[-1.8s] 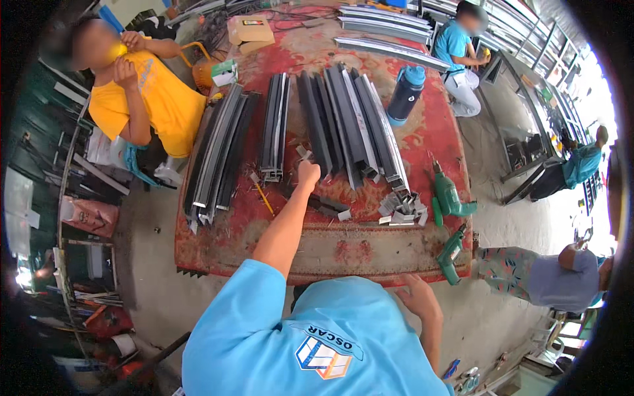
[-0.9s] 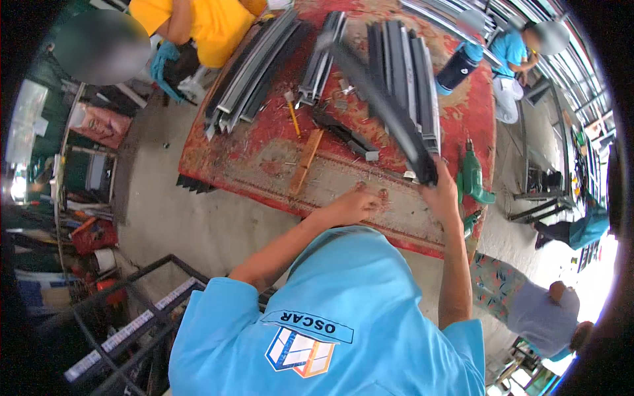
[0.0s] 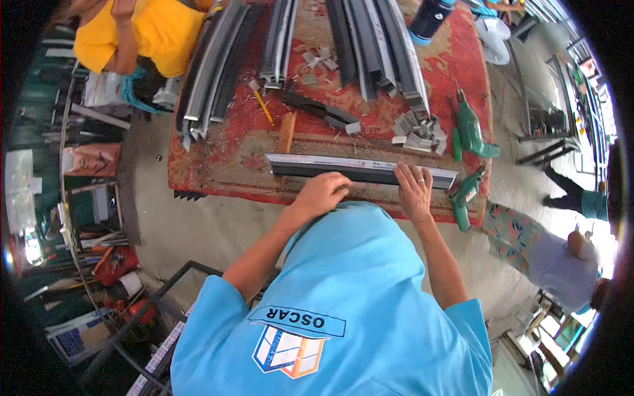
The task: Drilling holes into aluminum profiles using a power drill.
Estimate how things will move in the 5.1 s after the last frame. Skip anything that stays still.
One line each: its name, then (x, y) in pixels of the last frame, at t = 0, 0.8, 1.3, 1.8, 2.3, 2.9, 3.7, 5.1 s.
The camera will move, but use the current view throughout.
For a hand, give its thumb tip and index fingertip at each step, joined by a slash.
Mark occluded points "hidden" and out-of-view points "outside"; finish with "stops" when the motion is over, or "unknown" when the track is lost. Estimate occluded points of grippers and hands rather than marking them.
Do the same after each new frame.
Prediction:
green power drill: (466, 196) (466, 196) (466, 196) (466, 196) (479, 187) (487, 186) (483, 180) (471, 167)
left hand: (346, 193)/(347, 185) (318, 206)/(317, 200) (332, 202)/(331, 194) (371, 197)/(381, 168) (376, 194)/(378, 172) (376, 197)/(377, 177) stops
right hand: (403, 183)/(395, 167) (393, 194)/(390, 176) (401, 194)/(395, 169) (460, 191)/(480, 178) (444, 201)/(477, 193) (470, 223)/(477, 212) (467, 219)/(475, 210) (465, 216)/(471, 199)

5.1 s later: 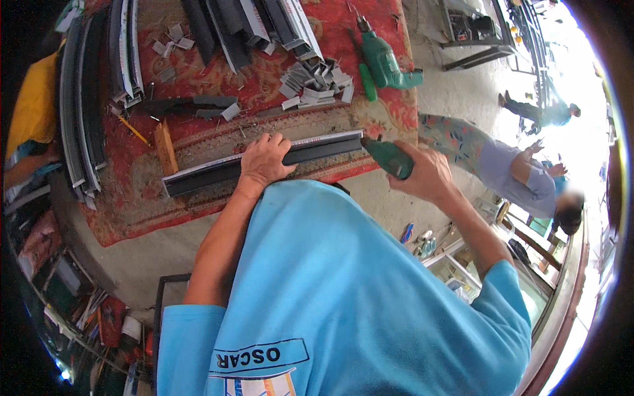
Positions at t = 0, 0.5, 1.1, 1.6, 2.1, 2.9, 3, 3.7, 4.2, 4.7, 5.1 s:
green power drill: (390, 158) (398, 156) (399, 175) (398, 171) (398, 165) (397, 174) (395, 176) (408, 163) (403, 169) (347, 226) (156, 238)
left hand: (291, 167)/(285, 148) (292, 166)/(284, 149) (289, 166)/(283, 147) (289, 166)/(283, 148) (288, 167)/(283, 148) (290, 167)/(283, 148) (290, 167)/(283, 149) (291, 166)/(282, 146) (291, 164)/(281, 144) (291, 170)/(283, 130) (258, 156)/(249, 147)
right hand: (395, 176)/(399, 150) (397, 167)/(407, 150) (395, 187)/(404, 166) (395, 183)/(404, 163) (397, 178)/(404, 159) (394, 189)/(404, 167) (392, 191)/(402, 168) (402, 157)/(404, 157) (401, 173)/(408, 161) (362, 222)/(375, 181) (200, 239)/(197, 188)

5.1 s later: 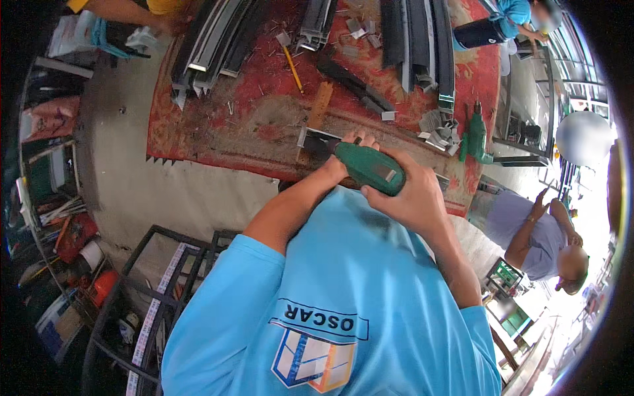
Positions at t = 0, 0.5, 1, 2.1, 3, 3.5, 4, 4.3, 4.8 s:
green power drill: (369, 166) (342, 154) (345, 156) (347, 156) (337, 153) (341, 144) (332, 151) (335, 121) (338, 141)
left hand: (369, 159)/(368, 149) (374, 161)/(374, 156) (376, 164)/(373, 155) (377, 163)/(375, 156) (381, 162)/(377, 155) (380, 166)/(382, 155) (382, 171)/(382, 156) (382, 167)/(382, 150) (387, 161)/(390, 150)
right hand: (370, 192)/(385, 152) (345, 176)/(359, 139) (344, 179)/(358, 145) (347, 177)/(361, 144) (338, 171)/(347, 136) (345, 166)/(350, 132) (338, 173)/(340, 141) (340, 136)/(351, 117) (341, 163)/(351, 132)

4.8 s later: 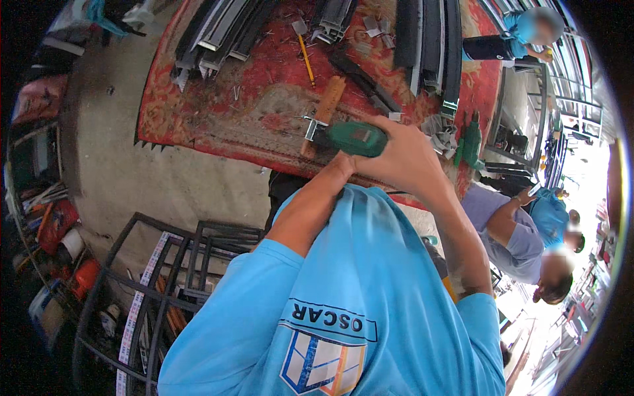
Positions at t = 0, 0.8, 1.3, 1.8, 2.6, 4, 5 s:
dark aluminum profile: (374, 154) (377, 157) (377, 158) (376, 158) (376, 158) (370, 154) outside
green power drill: (356, 139) (354, 162) (353, 162) (353, 161) (345, 156) (458, 199) (459, 191)
left hand: (386, 160)/(389, 150) (377, 160)/(375, 152) (378, 160)/(377, 151) (379, 162)/(378, 153) (380, 165)/(379, 156) (368, 165)/(369, 148) outside
right hand: (358, 162)/(368, 131) (357, 186)/(365, 148) (355, 186)/(363, 149) (355, 185)/(362, 147) (353, 175)/(359, 142) (459, 222)/(467, 192) (462, 204)/(463, 189)

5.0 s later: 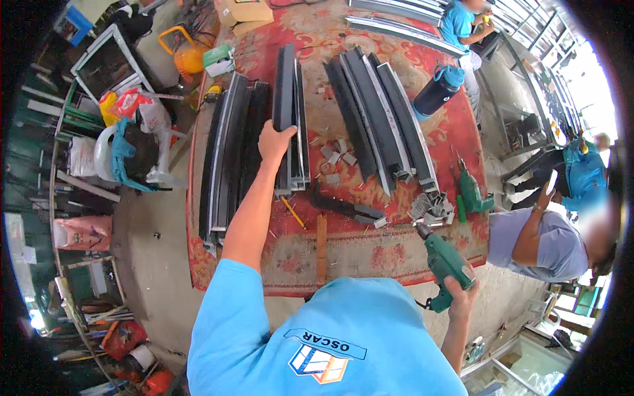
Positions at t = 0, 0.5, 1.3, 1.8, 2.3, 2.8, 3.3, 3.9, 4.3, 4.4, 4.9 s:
dark aluminum profile: (284, 117) (273, 105) (288, 123) stops
green power drill: (447, 264) (442, 261) (427, 259) (424, 271) (431, 290) (444, 284) (452, 273) (449, 262) (448, 264) (452, 266) (447, 284)
dark aluminum profile: (368, 117) (368, 117) (368, 117) (368, 117) (368, 117) (368, 117) (361, 117) (358, 126) (367, 125) (373, 124) (346, 146)
left hand: (293, 128)/(275, 126) (283, 121)/(265, 118) (219, 170)/(202, 161) (206, 164)/(195, 161) (245, 155)/(235, 149) (373, 170)/(371, 174) (367, 170)/(362, 173) (367, 171)/(358, 172) (381, 162)/(375, 163) (384, 162)/(378, 161) (376, 190)/(364, 161)
right hand: (447, 278)/(456, 256) (440, 275)/(450, 255) (426, 277)/(437, 254) (419, 288)/(434, 265) (425, 304)/(440, 284) (440, 299)/(450, 279) (449, 285)/(455, 269) (448, 276)/(453, 258) (446, 278)/(452, 260) (450, 279)/(456, 262) (441, 297)/(450, 279)

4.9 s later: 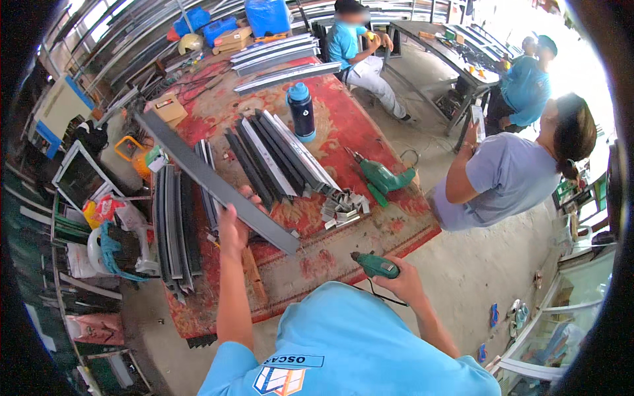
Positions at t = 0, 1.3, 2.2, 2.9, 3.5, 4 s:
green power drill: (377, 266) (361, 279) (382, 289) (379, 289) (405, 263) (408, 230)
dark aluminum profile: (220, 186) (297, 249) (316, 258) (318, 253) (316, 260) (316, 261)
left hand: (239, 205)/(234, 190) (289, 273)/(283, 255) (337, 264)/(335, 244) (336, 258)/(335, 238) (340, 264)/(332, 245) (338, 267)/(327, 255)
right hand: (374, 280)/(383, 261) (357, 295)/(370, 275) (381, 301)/(391, 283) (379, 302)/(389, 282) (400, 273)/(413, 255) (405, 238)/(415, 226)

